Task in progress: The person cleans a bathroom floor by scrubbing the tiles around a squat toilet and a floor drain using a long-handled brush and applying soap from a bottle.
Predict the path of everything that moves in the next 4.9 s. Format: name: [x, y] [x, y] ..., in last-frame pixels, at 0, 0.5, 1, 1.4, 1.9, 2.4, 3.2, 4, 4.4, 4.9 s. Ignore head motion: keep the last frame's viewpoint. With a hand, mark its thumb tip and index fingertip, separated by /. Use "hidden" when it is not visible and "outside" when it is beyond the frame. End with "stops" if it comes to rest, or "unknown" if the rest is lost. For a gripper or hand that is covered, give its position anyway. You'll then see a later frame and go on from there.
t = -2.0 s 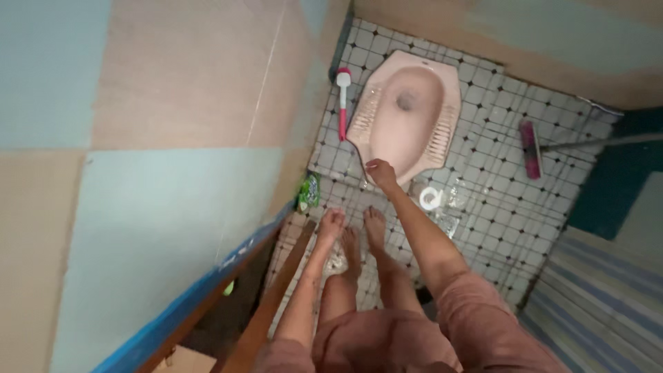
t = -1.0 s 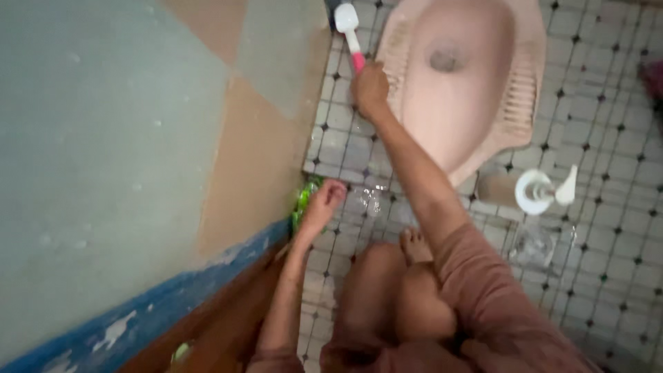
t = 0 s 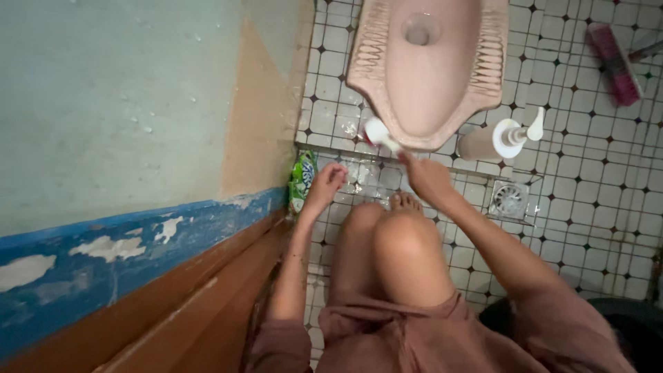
pink and white scrub brush: [397, 149] [397, 152] [403, 161] [381, 141] [355, 104] [342, 78] [318, 137] [319, 91] [322, 80] [319, 81]
left hand: [342, 172]/[345, 172] [327, 179]/[328, 177] [314, 176]/[316, 174] [312, 174]/[315, 172] [307, 176]/[310, 174] [308, 175]/[310, 172] [311, 177]/[313, 176] stops
right hand: [410, 166]/[402, 157] [406, 172]/[400, 156] [411, 177]/[404, 164] [392, 157]/[386, 146] [366, 117]/[360, 110] [353, 91]/[348, 86] [332, 153]/[325, 143] [320, 106]/[322, 102] [323, 98]/[325, 98] [322, 90]/[320, 86]

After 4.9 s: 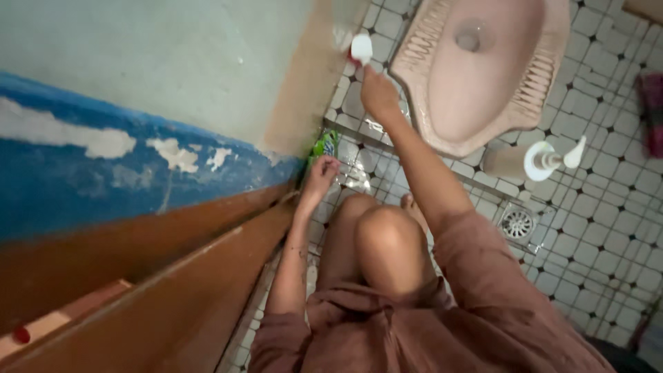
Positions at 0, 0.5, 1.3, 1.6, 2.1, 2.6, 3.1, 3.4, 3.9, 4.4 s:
pink and white scrub brush: [367, 68] [363, 76] [364, 141] [419, 153] [433, 167] [393, 128] [405, 94] [430, 164] [422, 128] [409, 99]
right hand: [369, 77]/[368, 73] [365, 89]/[365, 85] [385, 163]/[373, 148] [431, 170]/[425, 158] [446, 188]/[438, 174] [409, 142]/[403, 132] [414, 105]/[413, 97] [439, 186]/[438, 174] [428, 147]/[427, 140] [413, 118]/[414, 108]

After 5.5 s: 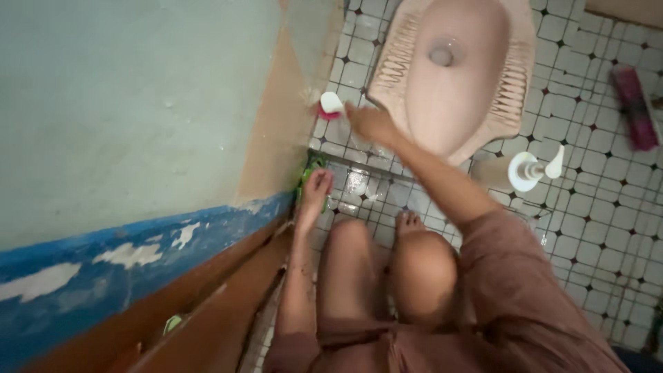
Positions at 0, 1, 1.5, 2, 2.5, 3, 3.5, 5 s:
pink and white scrub brush: [345, 110] [341, 116] [355, 49] [365, 29] [377, 71] [420, 178] [413, 159] [444, 214]
left hand: [329, 174]/[332, 175] [337, 133]/[337, 132] [332, 136]/[335, 136] [332, 139]/[334, 139] [342, 141]/[344, 141] [359, 143]/[361, 144] [371, 149]/[374, 148] [333, 151]/[335, 151]
right hand: [352, 114]/[351, 109] [345, 136]/[344, 114] [360, 61]/[356, 54] [371, 45]/[370, 37] [377, 82]/[377, 86] [430, 208]/[426, 184] [423, 187]/[417, 168] [466, 236]/[461, 217]

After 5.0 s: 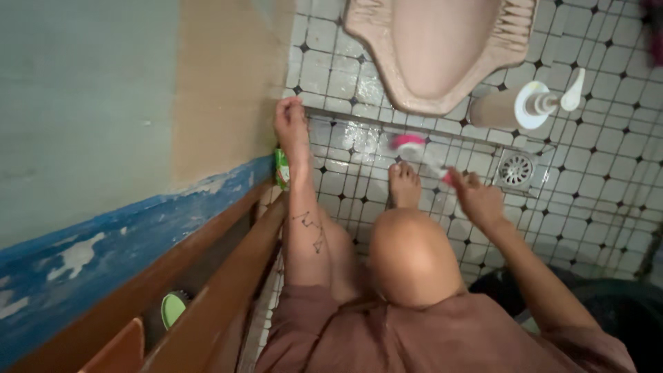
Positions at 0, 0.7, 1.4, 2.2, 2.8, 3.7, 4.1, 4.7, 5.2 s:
pink and white scrub brush: [433, 165] [417, 159] [350, 143] [307, 132] [304, 134] [303, 144] [307, 146] [305, 148] [322, 144]
left hand: [296, 101]/[299, 101] [280, 107]/[283, 105] [271, 117]/[273, 117] [270, 122]/[272, 120] [275, 124]/[278, 123] [273, 133]/[277, 133] stops
right hand: [457, 188]/[453, 166] [426, 186]/[425, 165] [366, 173]/[364, 150] [326, 156]/[323, 137] [319, 159]/[319, 140] [315, 171]/[318, 153] [318, 172]/[320, 155] [318, 168]/[318, 152] [333, 169]/[334, 154]

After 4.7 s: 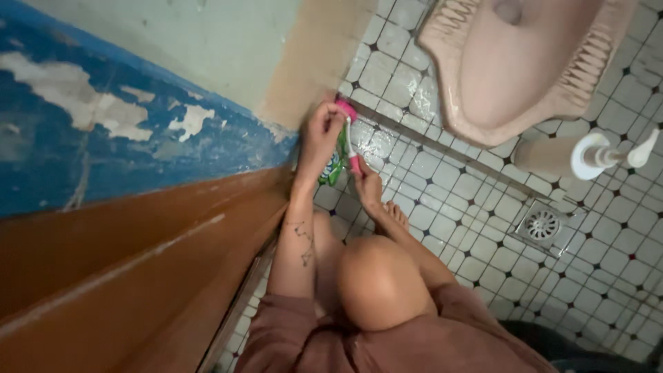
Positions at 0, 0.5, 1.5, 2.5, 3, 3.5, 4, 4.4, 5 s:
pink and white scrub brush: [349, 143] [367, 144] [363, 137] [405, 159] [438, 181] [430, 171] [385, 149] [390, 155] [380, 145]
right hand: [355, 166]/[360, 151] [370, 170]/[375, 156] [380, 167]/[382, 153] [416, 185]/[420, 173] [438, 205]/[442, 197] [435, 195]/[440, 187] [398, 171]/[395, 169] [398, 177]/[397, 175] [388, 166]/[391, 161]

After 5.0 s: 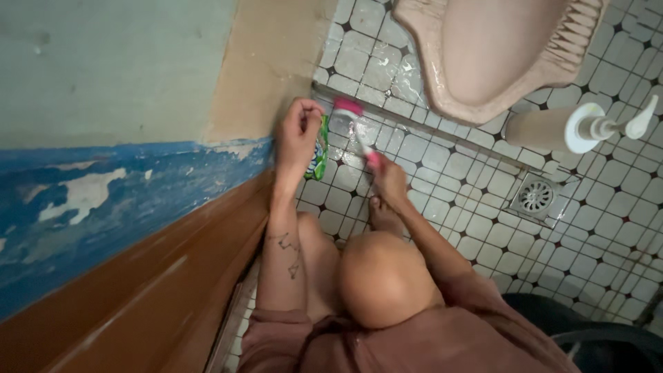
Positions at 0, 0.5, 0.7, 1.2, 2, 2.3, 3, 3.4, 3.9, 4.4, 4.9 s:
pink and white scrub brush: [360, 138] [332, 132] [332, 131] [331, 126] [329, 131] [327, 134] [355, 143] [349, 133] [355, 138] [446, 176] [467, 185]
left hand: [317, 112]/[320, 112] [319, 113]/[322, 114] [319, 113]/[322, 114] [315, 110]/[318, 110] [318, 113]/[321, 112] [316, 114]/[318, 113] [317, 114]/[319, 114] [320, 116]/[324, 115] [351, 120]/[354, 118] [437, 124]/[439, 119] [467, 125]/[467, 124]
right hand: [371, 160]/[374, 154] [340, 159]/[345, 148] [339, 157]/[344, 146] [341, 158]/[346, 145] [332, 160]/[338, 148] [331, 164]/[336, 154] [360, 167]/[364, 160] [361, 160]/[362, 157] [369, 157]/[370, 152] [462, 198]/[465, 189] [482, 209]/[484, 200]

